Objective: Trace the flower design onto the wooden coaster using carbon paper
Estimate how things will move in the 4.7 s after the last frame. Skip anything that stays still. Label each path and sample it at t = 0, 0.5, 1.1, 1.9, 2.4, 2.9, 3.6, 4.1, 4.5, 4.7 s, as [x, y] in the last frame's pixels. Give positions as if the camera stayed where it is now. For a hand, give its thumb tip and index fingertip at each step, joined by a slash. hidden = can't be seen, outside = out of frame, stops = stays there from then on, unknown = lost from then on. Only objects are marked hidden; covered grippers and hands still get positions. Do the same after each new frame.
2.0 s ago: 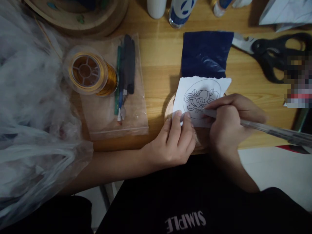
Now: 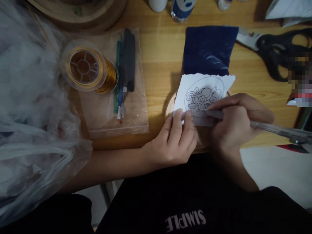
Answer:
translucent grey pen: [261, 126] [261, 125] [264, 126] [265, 125] [264, 124] [265, 124] [265, 125] [265, 125] [276, 125] [275, 125]
left hand: [192, 138]/[191, 122] [191, 137]/[192, 122] [191, 137]/[192, 122] [190, 136]/[192, 122] [190, 136]/[193, 122] [189, 137]/[193, 122] [190, 138]/[193, 123] [190, 136]/[193, 122] [193, 139]/[193, 123] [197, 144]/[192, 123]
right hand: [221, 110]/[206, 109] [222, 111]/[205, 109] [221, 111]/[209, 108] [223, 109]/[210, 106] [223, 109]/[210, 106] [224, 110]/[211, 106] [223, 109]/[209, 107] [223, 111]/[210, 107] [228, 108]/[216, 106] [223, 107]/[213, 106]

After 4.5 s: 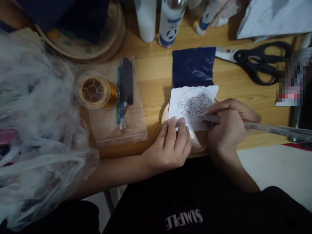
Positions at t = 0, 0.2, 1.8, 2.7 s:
translucent grey pen: [255, 127] [256, 126] outside outside
white paper with flower design: [192, 107] [190, 107] [252, 57] [247, 59]
dark blue carbon paper sheet: [194, 69] [194, 69] [194, 69] [189, 88]
left hand: [189, 144]/[187, 129] [192, 148]/[186, 129] [172, 89]/[161, 77] [180, 92]/[173, 76]
right hand: [216, 114]/[204, 113] [212, 112]/[202, 112] [303, 42]/outside [293, 48]/outside

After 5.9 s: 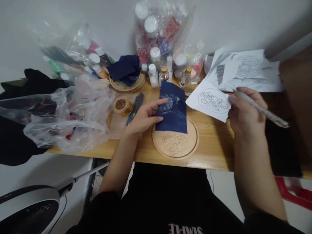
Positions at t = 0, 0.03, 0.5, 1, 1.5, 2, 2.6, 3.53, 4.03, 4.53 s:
translucent grey pen: [260, 109] [260, 109] [210, 116] [221, 111] [222, 113] [220, 119] [233, 117] outside [287, 71] [262, 89]
white paper with flower design: [211, 100] [211, 100] [176, 119] [177, 117] [177, 116] [177, 116] [193, 110] [269, 64] [262, 67] [255, 69]
dark blue carbon paper sheet: [172, 108] [174, 112] [175, 115] [174, 111] [175, 109] [176, 107] [196, 95] [270, 51] [259, 56] [249, 60]
left hand: [166, 120]/[169, 100] [168, 122]/[172, 103] [169, 111]/[170, 103] [170, 114]/[168, 97] [170, 113]/[168, 96] [170, 114]/[168, 98] [169, 110]/[164, 89] [168, 108]/[165, 93] stops
right hand: [229, 99]/[238, 90] [228, 99]/[238, 90] [190, 112]/[196, 102] [206, 99]/[203, 97] [201, 106]/[198, 99] [194, 113]/[193, 106] [214, 101]/[218, 93] [305, 43]/[302, 29] unknown

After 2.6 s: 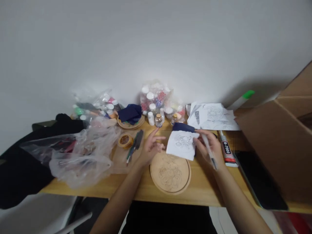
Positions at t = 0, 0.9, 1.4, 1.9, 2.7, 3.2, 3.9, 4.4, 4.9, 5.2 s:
translucent grey pen: [209, 151] [244, 106] [235, 118] [227, 128] [190, 158] [186, 162] [190, 157] stops
white paper with flower design: [182, 144] [226, 113] [222, 114] [218, 115] [211, 116] [211, 116] [211, 116] [211, 116] [217, 115] [213, 114]
dark blue carbon paper sheet: [183, 132] [224, 105] [219, 107] [214, 109] [214, 109] [214, 109] [214, 109] [214, 109] [214, 119] [211, 124]
left hand: [163, 145]/[159, 129] [163, 144]/[160, 131] [163, 144]/[159, 131] [164, 144]/[161, 132] [163, 140]/[161, 139] [164, 142]/[163, 141] [164, 142]/[163, 140] [160, 142]/[162, 138] [171, 153]/[174, 149] [223, 218]/[226, 208]
right hand: [195, 139]/[197, 133] [237, 105]/[233, 98] unknown

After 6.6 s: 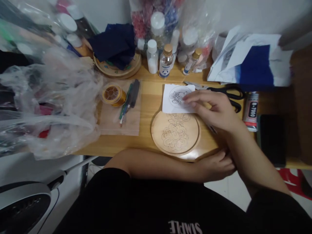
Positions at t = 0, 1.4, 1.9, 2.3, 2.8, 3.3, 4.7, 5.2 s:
white paper with flower design: [178, 99] [179, 98] [179, 98] [179, 97] [176, 95] [176, 95] [170, 102] [175, 92]
right hand: [191, 104]/[184, 105] [191, 104]/[202, 116] [196, 102]/[202, 111] [190, 105]/[194, 109] [187, 105]/[191, 107] [185, 106]/[189, 105] [186, 107]/[189, 109] [191, 101]/[195, 105]

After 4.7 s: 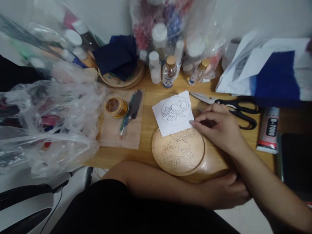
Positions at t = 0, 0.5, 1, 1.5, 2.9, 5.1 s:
white paper with flower design: [174, 113] [179, 103] [180, 101] [180, 103] [195, 95] [188, 101]
right hand: [191, 121]/[195, 123] [197, 115]/[201, 119] [199, 114]/[202, 118] [199, 114]/[202, 116] [215, 102]/[217, 104] [210, 105]/[207, 106]

